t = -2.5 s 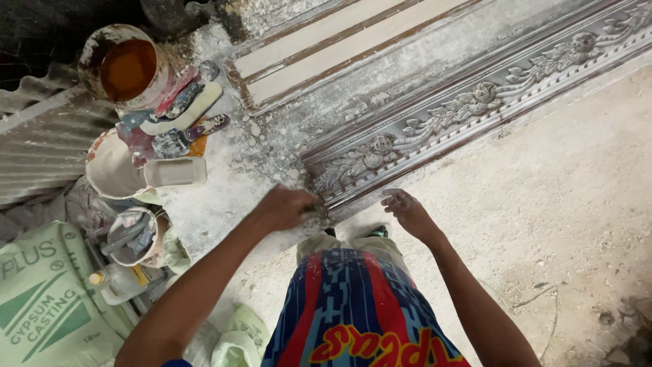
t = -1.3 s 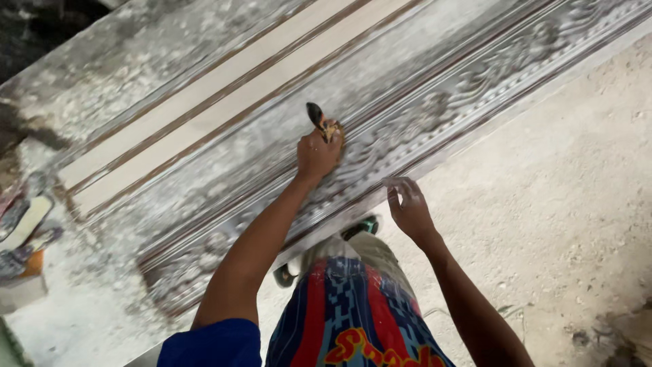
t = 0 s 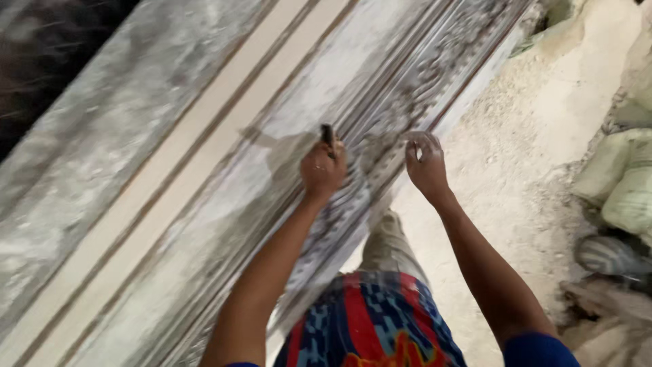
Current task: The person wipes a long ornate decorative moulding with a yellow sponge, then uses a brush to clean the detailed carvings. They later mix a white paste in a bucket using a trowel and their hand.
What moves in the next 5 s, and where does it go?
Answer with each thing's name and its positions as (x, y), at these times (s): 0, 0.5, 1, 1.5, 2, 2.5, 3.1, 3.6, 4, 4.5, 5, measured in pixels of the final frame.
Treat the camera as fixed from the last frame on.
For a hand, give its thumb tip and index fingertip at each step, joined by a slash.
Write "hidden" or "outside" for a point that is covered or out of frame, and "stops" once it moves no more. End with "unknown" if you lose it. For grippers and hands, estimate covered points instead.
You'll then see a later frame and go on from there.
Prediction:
black-handled brush with yellow sponge: (331, 145) (418, 30) outside outside (432, 52) (295, 209) (152, 362) outside outside outside outside
left hand: (342, 146)/(333, 150) (431, 28)/(422, 25) outside outside (442, 48)/(431, 43) (304, 207)/(292, 206) (162, 364)/(143, 361) outside outside outside outside
right hand: (410, 145)/(405, 138) (524, 23)/(527, 12) (516, 30)/(504, 37) (517, 26)/(503, 32) (522, 9)/(515, 18) (380, 120)/(377, 103) (224, 297)/(231, 287) outside outside outside outside

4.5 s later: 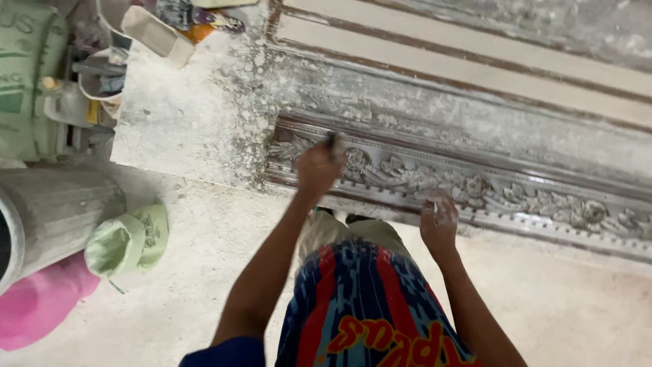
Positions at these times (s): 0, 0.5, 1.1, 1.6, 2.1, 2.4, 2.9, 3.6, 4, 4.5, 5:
black-handled brush with yellow sponge: (333, 147) (368, 159) (413, 180) (450, 183) (415, 175) (451, 165) (356, 157) (525, 207) (569, 212) (592, 202) (556, 198)
left hand: (341, 158)/(334, 153) (369, 158)/(363, 151) (413, 182)/(413, 169) (445, 190)/(442, 181) (423, 181)/(417, 171) (468, 174)/(452, 178) (385, 160)/(373, 164) (531, 211)/(530, 191) (579, 223)/(573, 207) (605, 216)/(581, 215) (567, 199)/(556, 197)
right hand: (426, 203)/(424, 204) (434, 216)/(428, 215) (443, 226)/(437, 225) (457, 232)/(451, 228) (523, 242)/(520, 240) (555, 232)/(553, 230) (563, 238)/(559, 237) (585, 280)/(579, 276) (594, 290)/(586, 282) (616, 266)/(610, 264) outside

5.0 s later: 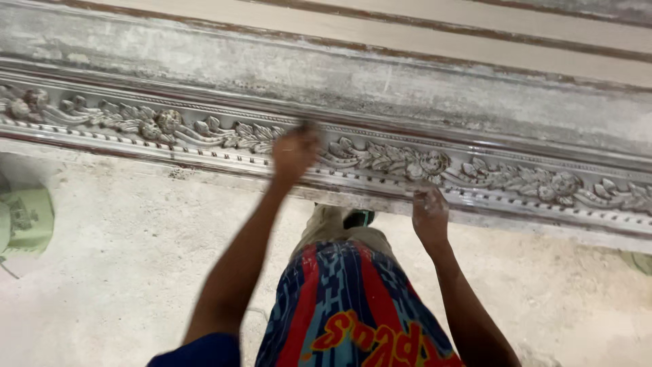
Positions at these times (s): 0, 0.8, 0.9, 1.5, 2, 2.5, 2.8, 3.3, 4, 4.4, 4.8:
black-handled brush with yellow sponge: (307, 135) (473, 172) (469, 169) (455, 146) (393, 157) (504, 175) (554, 183) (598, 193) outside (620, 211) (641, 205)
left hand: (314, 135)/(311, 134) (462, 176)/(460, 159) (458, 177)/(459, 161) (466, 156)/(463, 144) (419, 158)/(409, 164) (517, 180)/(511, 169) (554, 185)/(554, 170) (599, 198)/(603, 183) outside (632, 213)/(639, 204) outside
right hand: (417, 194)/(416, 193) (457, 234)/(450, 229) (461, 238)/(455, 234) (505, 225)/(502, 222) (576, 226)/(572, 222) (591, 237)/(588, 235) (580, 245)/(578, 242) (591, 247)/(587, 243) (639, 270)/(636, 261) outside outside

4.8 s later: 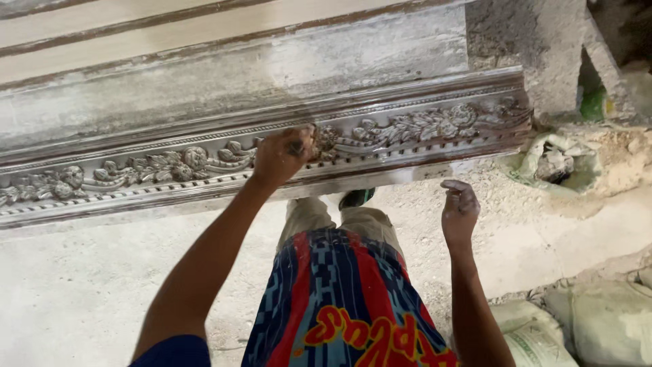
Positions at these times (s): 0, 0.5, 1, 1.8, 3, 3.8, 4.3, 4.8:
black-handled brush with yellow sponge: (305, 145) (342, 142) (349, 132) (479, 139) (527, 102) (458, 159) (229, 190) (64, 195)
left hand: (327, 142)/(327, 128) (360, 142)/(354, 122) (366, 132)/(367, 114) (489, 142)/(499, 127) (536, 110)/(538, 98) (465, 162)/(480, 141) (236, 187)/(225, 171) (64, 191)/(50, 183)
right hand: (452, 189)/(446, 183) (485, 168)/(474, 161) (502, 148)/(496, 129) (496, 153)/(484, 146) (502, 160)/(475, 150) (486, 145)/(484, 140) (423, 157)/(419, 147) (173, 182)/(177, 183)

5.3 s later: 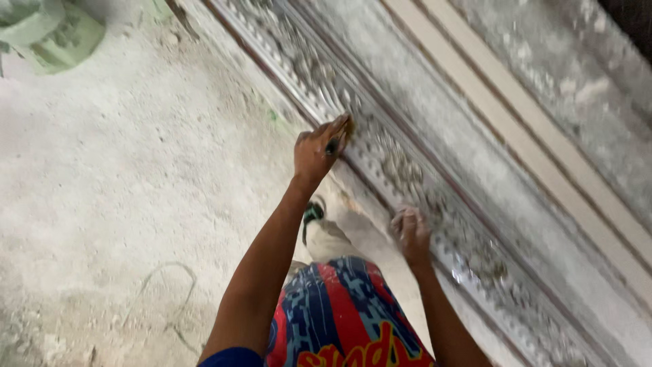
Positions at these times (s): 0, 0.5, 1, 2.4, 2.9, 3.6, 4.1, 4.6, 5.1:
black-handled brush with yellow sponge: (339, 137) (235, 26) outside outside (332, 89) (411, 140) (432, 178) (454, 224) (504, 275)
left hand: (342, 135)/(345, 114) (237, 26)/(232, 9) outside outside (333, 94)/(347, 86) (409, 156)/(397, 151) (433, 190)/(422, 179) (464, 233)/(458, 223) (510, 283)/(509, 271)
right hand: (409, 211)/(398, 210) (336, 121)/(332, 131) (309, 89)/(301, 109) (302, 97)/(292, 110) (319, 167)/(318, 167) (383, 261)/(380, 256) (397, 287)/(393, 279) (418, 304)/(414, 294) (462, 351)/(457, 342)

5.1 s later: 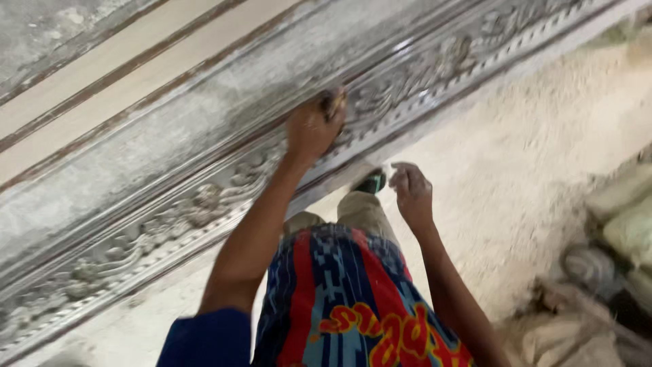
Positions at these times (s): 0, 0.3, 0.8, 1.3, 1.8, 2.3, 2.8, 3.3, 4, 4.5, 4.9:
black-handled brush with yellow sponge: (332, 106) (308, 116) (426, 55) (452, 39) (556, 9) (614, 21) outside outside outside (416, 23) (308, 63)
left hand: (340, 103)/(330, 97) (317, 111)/(307, 102) (435, 54)/(431, 46) (469, 34)/(466, 29) (571, 8)/(558, 9) (610, 21)/outside outside outside outside (434, 17)/(413, 32) (328, 66)/(306, 60)
right hand: (403, 169)/(396, 166) (456, 137)/(447, 135) (483, 116)/(472, 117) (529, 91)/(517, 92) (577, 63)/(561, 65) (632, 38)/(617, 41) outside outside outside outside (464, 72)/(456, 81)

